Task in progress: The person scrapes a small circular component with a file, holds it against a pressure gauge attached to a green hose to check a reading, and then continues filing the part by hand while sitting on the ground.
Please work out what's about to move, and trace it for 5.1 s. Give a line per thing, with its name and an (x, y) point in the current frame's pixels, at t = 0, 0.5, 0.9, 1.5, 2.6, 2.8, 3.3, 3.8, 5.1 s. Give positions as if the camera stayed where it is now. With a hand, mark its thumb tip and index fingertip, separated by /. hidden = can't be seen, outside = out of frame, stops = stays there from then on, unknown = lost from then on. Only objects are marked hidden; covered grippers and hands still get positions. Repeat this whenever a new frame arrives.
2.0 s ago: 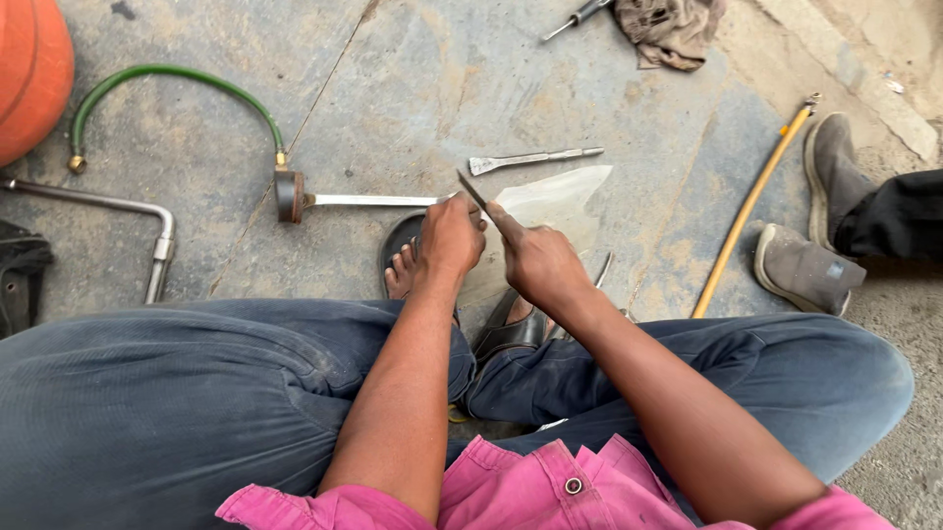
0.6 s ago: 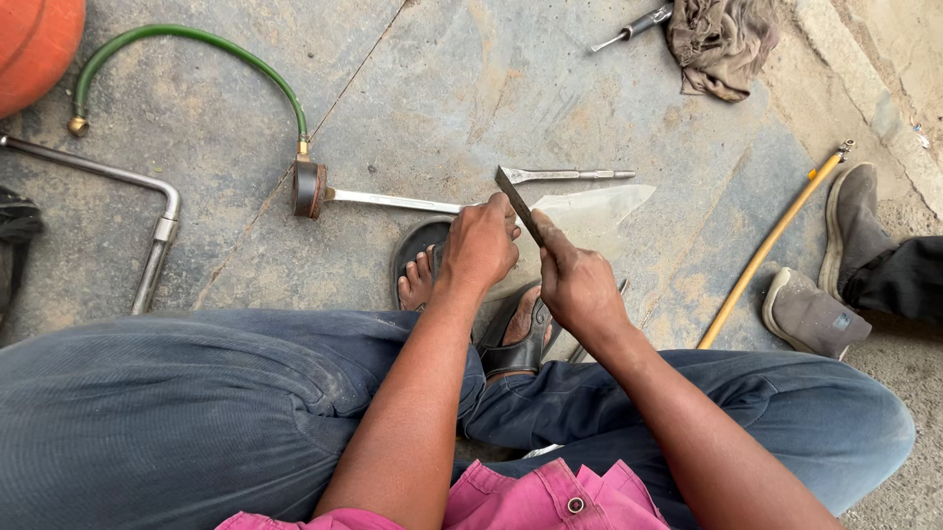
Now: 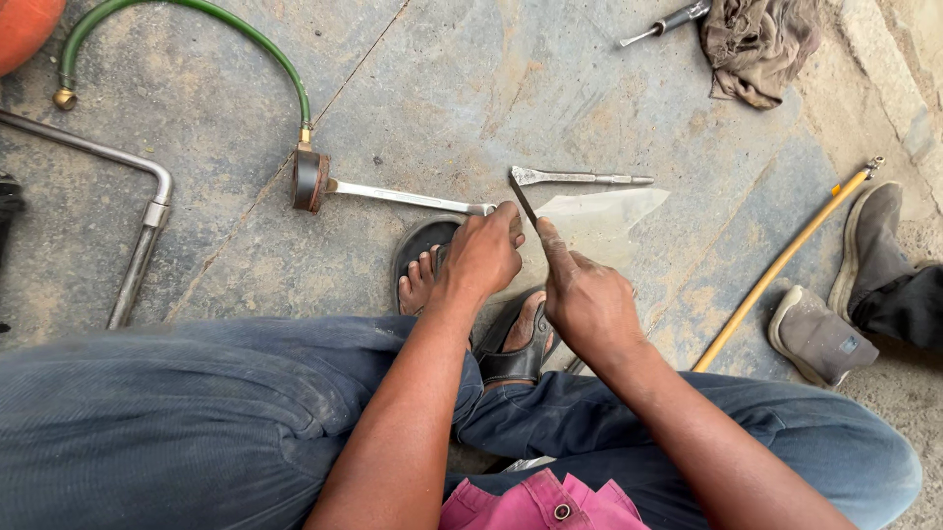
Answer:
flat metal file: (529, 209) (527, 214) (525, 202) (588, 170) (537, 206) (566, 213) (577, 303) (544, 378) (487, 237)
clear plastic sheet: (586, 230) (587, 224) (591, 216) (570, 229) (605, 243) (635, 253) (642, 321) (611, 383) (562, 258)
left hand: (513, 239)/(509, 226) (514, 238)/(507, 216) (516, 237)/(517, 210) (517, 236)/(513, 217) (513, 243)/(528, 213) (534, 251)/(554, 222) (547, 306)/(555, 294) (515, 382)/(521, 365) (477, 258)/(486, 231)
right hand: (552, 266)/(545, 216) (552, 249)/(541, 207) (546, 243)/(537, 193) (594, 217)/(580, 201) (557, 246)/(546, 200) (576, 256)/(581, 214) (584, 353)/(596, 302) (560, 441)/(560, 388) (509, 288)/(500, 238)

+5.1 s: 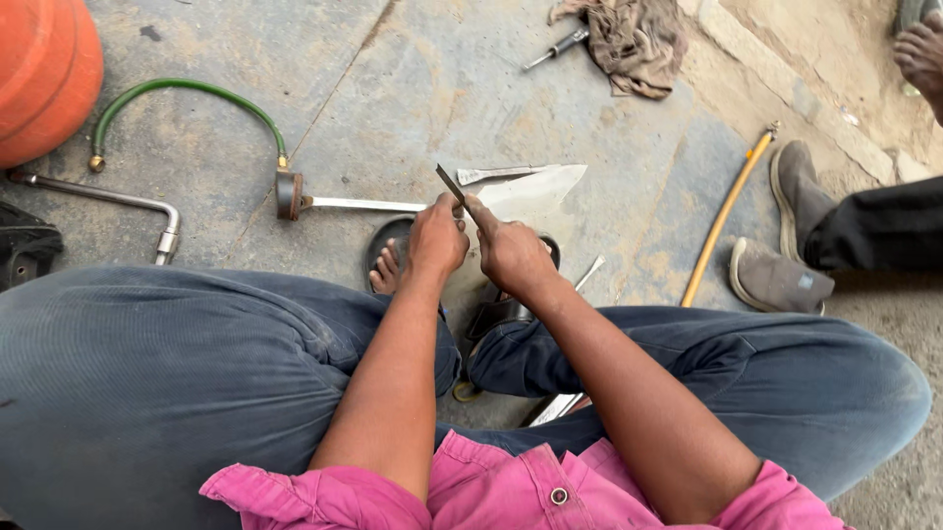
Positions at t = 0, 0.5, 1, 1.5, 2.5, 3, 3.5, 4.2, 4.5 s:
flat metal file: (460, 196) (467, 185) (462, 177) (474, 183) (468, 171) (476, 179) (458, 157) (468, 151) (478, 174)
clear plastic sheet: (528, 209) (520, 193) (524, 186) (516, 172) (531, 174) (521, 165) stops
left hand: (458, 224)/(460, 200) (460, 205)/(453, 196) (456, 197)/(448, 184) (455, 189)/(445, 179) (470, 195)/(461, 188) (456, 180)/(446, 170) (457, 189)/(449, 180) (464, 192)/(455, 185) (467, 187)/(456, 180)
right hand: (486, 234)/(470, 195) (491, 217)/(478, 184) (494, 219)/(474, 175) (502, 229)/(484, 179) (498, 204)/(485, 171) (508, 220)/(480, 170) (489, 197)/(469, 155) (490, 178)/(484, 157) (503, 198)/(494, 169)

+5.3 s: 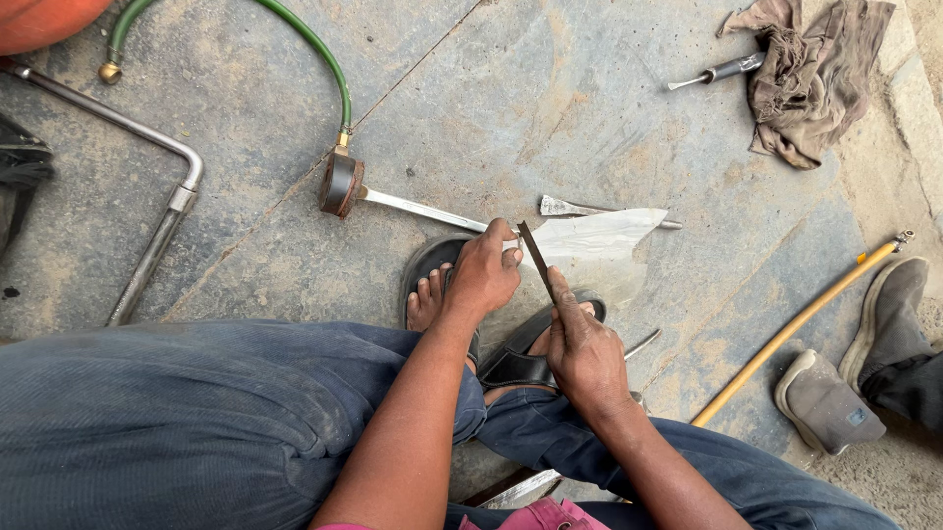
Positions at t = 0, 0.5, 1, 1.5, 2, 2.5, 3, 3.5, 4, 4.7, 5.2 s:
flat metal file: (539, 264) (539, 270) (523, 231) (522, 253) (520, 251) (521, 248) (526, 243) (529, 257) (512, 230) (523, 236) (509, 245)
clear plastic sheet: (586, 256) (589, 260) (592, 254) (595, 275) (587, 266) (593, 267) (590, 242) (587, 262) (588, 246) (588, 244) (569, 242)
left hand: (515, 251)/(506, 238) (519, 258)/(508, 245) (519, 262)/(510, 249) (515, 261)/(505, 250) (501, 259)/(494, 243) (499, 255)/(496, 237) (519, 252)/(509, 237) (516, 259)/(505, 246) (511, 256)/(502, 244) (506, 252)/(499, 238) (493, 240)/(483, 232)
right hand: (555, 317)/(559, 267) (559, 327)/(558, 275) (541, 284)/(537, 231) (542, 318)/(535, 252) (543, 311)/(536, 252) (541, 310)/(536, 247) (546, 311)/(546, 257) (546, 299)/(539, 252) (534, 273)/(521, 222) (534, 282)/(528, 226) (524, 284)/(516, 230)

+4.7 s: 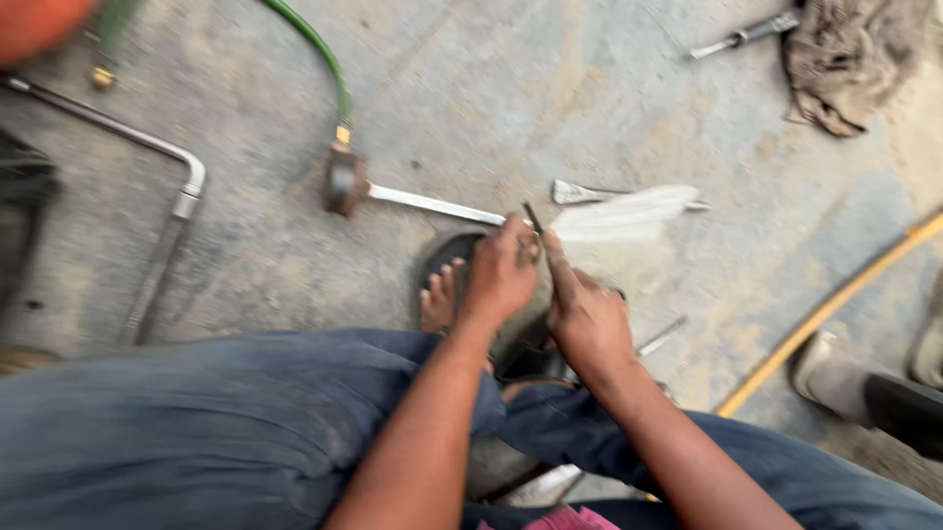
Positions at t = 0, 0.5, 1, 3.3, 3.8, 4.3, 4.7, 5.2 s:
flat metal file: (542, 236) (529, 246) (565, 272) hidden (709, 297) (671, 283) (641, 251) (599, 192)
clear plastic sheet: (611, 240) (592, 239) (591, 259) hidden (665, 292) (640, 307) (598, 294) (555, 272)
left hand: (526, 253)/(519, 239) (512, 242)/(502, 234) (502, 230)/(497, 224) (633, 159)/(636, 146) (670, 170)/(678, 158) (626, 247)/(631, 231) (601, 242)/(585, 222) (560, 202)/(545, 183)
right hand: (557, 283)/(547, 225) (546, 285)/(535, 230) (574, 306)/(581, 263) unknown

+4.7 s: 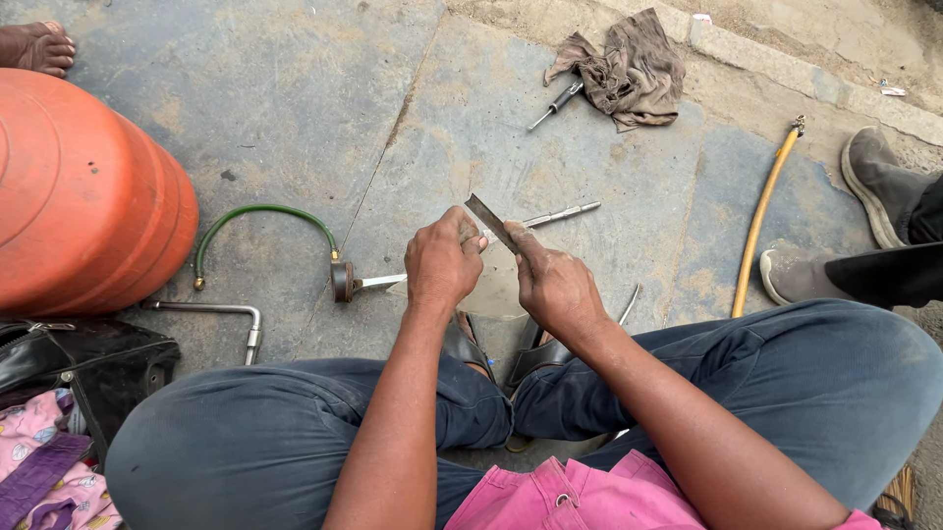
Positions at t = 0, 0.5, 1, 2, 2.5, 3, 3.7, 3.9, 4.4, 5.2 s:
flat metal file: (498, 228) (477, 212) (463, 202) (650, 171) (613, 224) (662, 160) (577, 156) (575, 164) (600, 160) (605, 155)
clear plastic sheet: (504, 272) (477, 268) (472, 243) (524, 212) (507, 250) (500, 180) (517, 164) (518, 168) (544, 187) (559, 183)
pressure gauge with green hose: (342, 281) (342, 281) (342, 281) (342, 281) (342, 281) (342, 281) (346, 223) (355, 167) (457, 46) (470, 37)
left hand: (482, 238)/(466, 232) (464, 232)/(450, 226) (454, 221)/(442, 217) (408, 208)/(411, 200) (546, 315)/(534, 259) (463, 176)/(466, 169) (365, 228)/(324, 239) (344, 171)/(314, 174) (424, 130)/(400, 102) (442, 137)/(380, 75)
right hand: (523, 260)/(513, 220) (498, 241)/(486, 214) (486, 221)/(475, 192) (622, 213)/(610, 221) (596, 238)/(584, 243) (595, 184)/(628, 166) (558, 182)/(559, 187) (558, 188)/(559, 193) (590, 193)/(589, 203) (592, 197)/(589, 206)

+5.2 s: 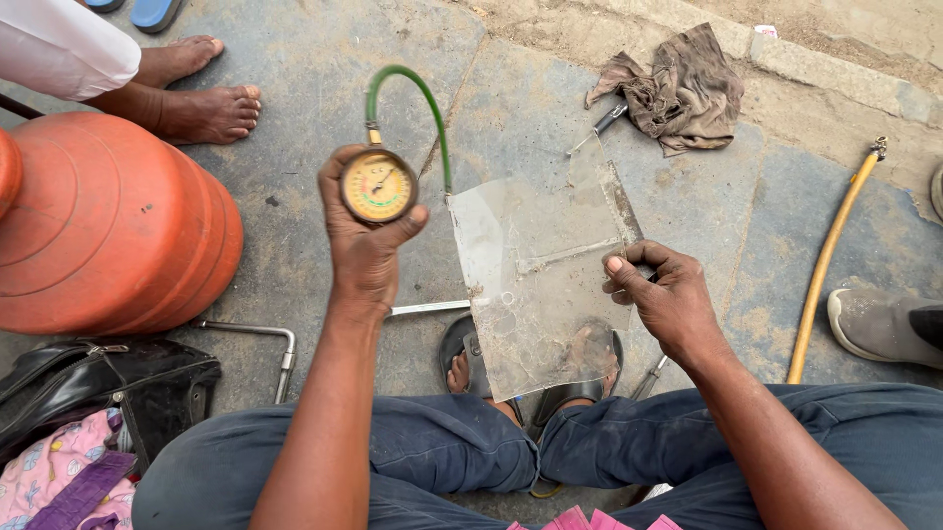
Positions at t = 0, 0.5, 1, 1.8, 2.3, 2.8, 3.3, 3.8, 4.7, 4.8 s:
flat metal file: (625, 213) (633, 207) (655, 204) hidden hidden hidden hidden (502, 207) (493, 218) (495, 219)
clear plastic sheet: (539, 280) (552, 254) (570, 230) (602, 207) (601, 218) (600, 227) (535, 291) stops
pressure gauge with green hose: (379, 187) (405, 199) (457, 223) (458, 230) (472, 236) (478, 234) (487, 259) (491, 275) stops
left hand: (434, 216)/(372, 158) (447, 228)/(383, 162) (481, 265)/(445, 186) (468, 264)/(442, 198) (479, 282)/(449, 199) (492, 273)/(459, 207) (498, 292)/(473, 227) (492, 307)/(487, 246) (482, 295)/(464, 250) (479, 289)/(465, 249)
right hand: (610, 261)/(609, 267) (616, 246)/(615, 252) (634, 237)/(629, 240) (647, 246)/(646, 253) (643, 266)/(639, 263) (627, 290)/(623, 286) (574, 356)/(602, 377) (509, 280)/(503, 233) (497, 271)/(498, 246) (496, 273)/(499, 247)

